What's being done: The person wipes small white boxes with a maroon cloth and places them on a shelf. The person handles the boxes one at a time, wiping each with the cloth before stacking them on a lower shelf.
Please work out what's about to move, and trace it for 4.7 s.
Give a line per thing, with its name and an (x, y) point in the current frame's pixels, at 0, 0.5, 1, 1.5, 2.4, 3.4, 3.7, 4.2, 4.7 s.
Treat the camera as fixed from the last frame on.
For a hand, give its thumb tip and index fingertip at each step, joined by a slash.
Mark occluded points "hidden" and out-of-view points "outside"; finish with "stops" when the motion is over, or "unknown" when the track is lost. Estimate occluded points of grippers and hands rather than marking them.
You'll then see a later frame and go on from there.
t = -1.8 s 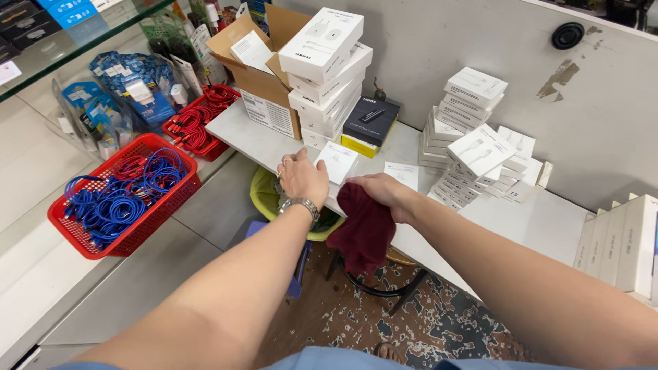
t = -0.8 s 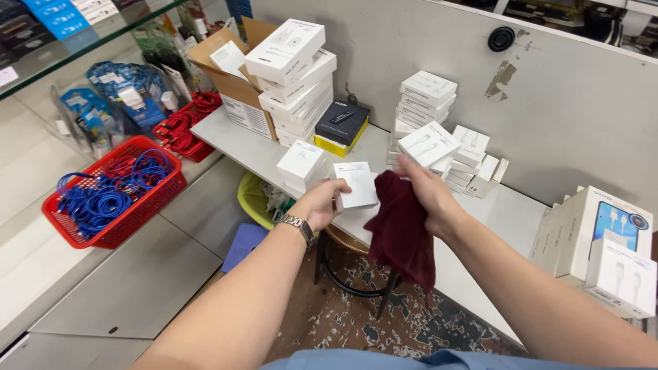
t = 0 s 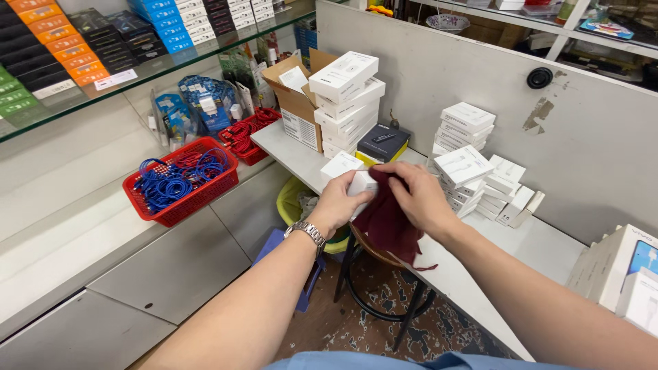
maroon cloth: (391, 221) (381, 215) (379, 238) (379, 236) (382, 229) (407, 250) (361, 239) (346, 213) (401, 252)
small white box: (361, 189) (345, 201) (349, 189) (328, 184) (354, 192) (345, 188) (341, 166) (338, 153) (341, 157)
left hand: (371, 195)/(372, 180) (353, 205)/(348, 186) (344, 180)/(345, 170) (321, 171)/(329, 172) (346, 163)/(350, 175) (336, 174)/(337, 172) (335, 165)/(328, 164) (330, 160)/(328, 154) (388, 197)/(381, 200)
right hand: (391, 179)/(378, 167) (378, 188)/(366, 181) (382, 199)/(367, 190) (364, 198)/(352, 184) (378, 185)/(363, 167) (401, 193)/(387, 205) (357, 181)/(354, 194) (339, 171)/(340, 182) (402, 212)/(400, 218)

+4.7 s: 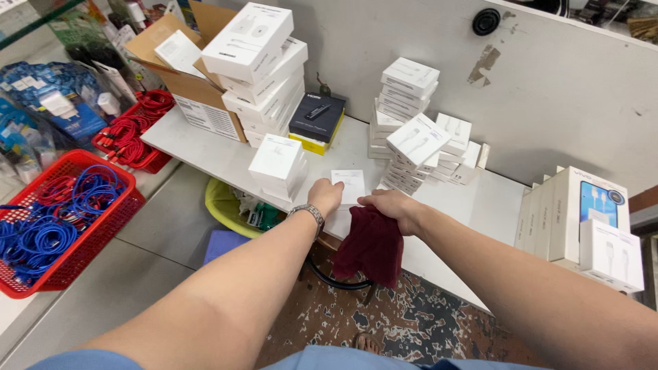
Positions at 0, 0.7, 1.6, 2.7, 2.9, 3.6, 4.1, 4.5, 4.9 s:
maroon cloth: (371, 247) (382, 261) (360, 249) (354, 218) (344, 240) (334, 245) (339, 225) (339, 217) (359, 205)
small white box: (347, 186) (353, 199) (321, 218) (308, 202) (311, 200) (324, 197) (301, 201) (272, 189) (301, 192)
left hand: (340, 182)/(331, 185) (346, 193)/(341, 199) (330, 226)/(324, 196) (284, 186)/(299, 180) (287, 183)/(300, 178) (305, 176)/(293, 193) (306, 171)/(306, 186) (238, 169)/(242, 179) (266, 166)/(289, 168)
right hand: (362, 201)/(360, 207) (369, 226)/(372, 210) (366, 210)/(346, 198) (354, 178)/(340, 178) (345, 180)/(317, 190) (356, 181)/(329, 187) (337, 179)/(319, 186) (344, 181)/(323, 188) (364, 168)/(353, 153)

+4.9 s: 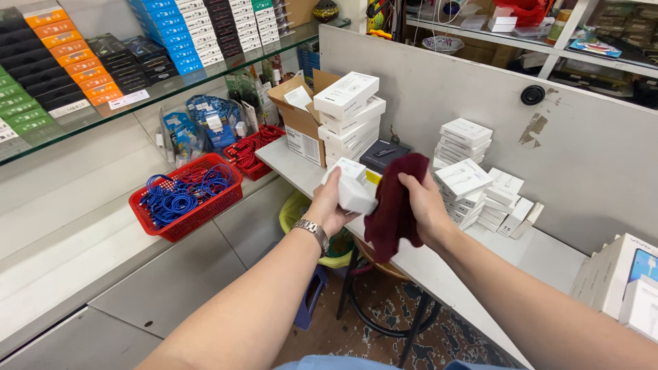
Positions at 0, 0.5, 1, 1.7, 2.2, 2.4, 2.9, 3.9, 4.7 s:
maroon cloth: (396, 208) (377, 200) (388, 223) (363, 206) (375, 226) (370, 219) (452, 248) (405, 236) (405, 236)
small white box: (347, 170) (347, 170) (347, 170) (347, 170) (347, 170) (347, 170) (347, 170) (347, 170) (302, 153)
small white box: (356, 194) (357, 213) (362, 216) (344, 211) (338, 177) (350, 197) (393, 210) (342, 168) (345, 166)
left hand: (337, 168)/(351, 179) (369, 210)/(367, 192) (367, 211)/(365, 197) (352, 204)/(346, 188) (323, 165)/(326, 165) (341, 181)/(347, 181) (393, 205)/(393, 203) (330, 164)/(330, 167) (328, 163)/(333, 173)
right hand: (403, 177)/(398, 169) (384, 177)/(378, 168) (395, 184)/(388, 183) (372, 179)/(366, 175) (392, 185)/(383, 184) (376, 198)/(376, 188) (444, 228)/(449, 220) (343, 179)/(344, 180) (346, 177)/(351, 182)

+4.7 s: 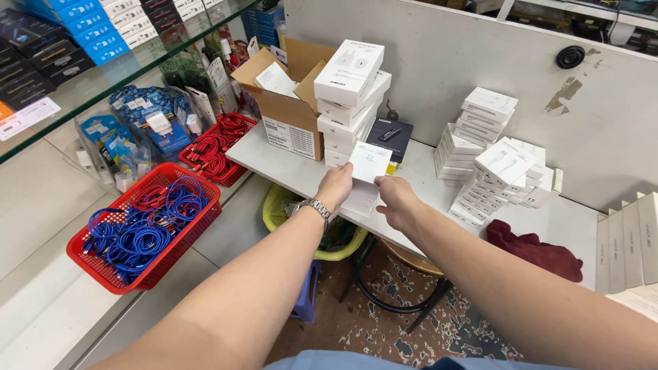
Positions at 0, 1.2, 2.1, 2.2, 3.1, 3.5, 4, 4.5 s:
small white box: (365, 182) outside outside outside outside outside outside outside
small white box: (369, 163) (125, 366) outside outside outside outside outside outside
left hand: (349, 164)/(353, 173) outside outside outside outside outside outside outside
right hand: (377, 178)/(378, 181) (155, 354)/(146, 354) outside outside outside outside outside outside

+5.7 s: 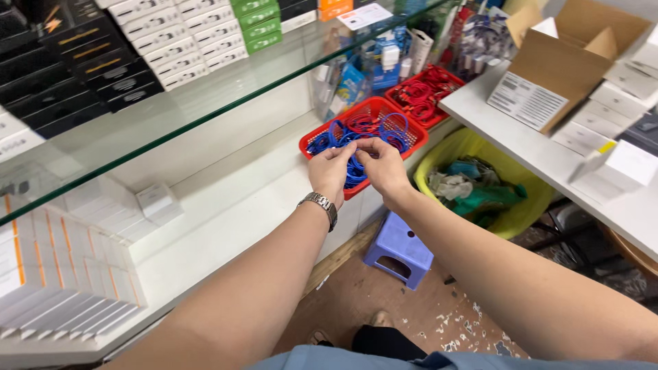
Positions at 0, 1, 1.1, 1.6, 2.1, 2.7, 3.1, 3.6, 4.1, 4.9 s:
small white box: (627, 164) (627, 164) (627, 164) (609, 182) (595, 155) (468, 188) (375, 217) (273, 245) (209, 218) (154, 199)
left hand: (352, 145)/(349, 154) (613, 152)/(591, 159) (610, 153)/(582, 154) (596, 181)/(590, 185) (583, 163)/(581, 168) (467, 205)/(449, 192) (371, 242)/(350, 226) (266, 274)/(250, 263) (200, 246)/(189, 237) (144, 212)/(137, 210)
right hand: (357, 150)/(353, 145) (652, 181)/(651, 182) (654, 185)/(644, 188) (618, 196)/(607, 200) (613, 172)/(601, 163) (481, 199)/(463, 180) (394, 228)/(380, 204) (292, 250)/(282, 229) (232, 224)/(221, 217) (167, 203)/(168, 199)

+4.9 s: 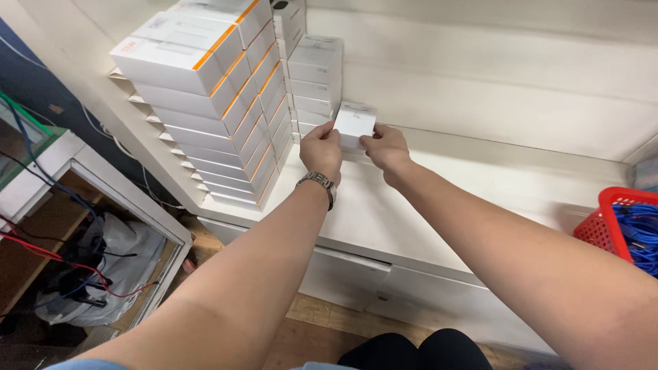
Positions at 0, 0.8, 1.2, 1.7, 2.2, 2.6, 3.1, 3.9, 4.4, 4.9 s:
left hand: (336, 131)/(332, 124) (338, 120)/(338, 133) (393, 126)/(383, 140) (522, 149)/(502, 160) outside unknown
right hand: (362, 139)/(363, 135) (362, 124)/(382, 114) (403, 135)/(414, 125) (523, 160)/(524, 149) outside outside unknown

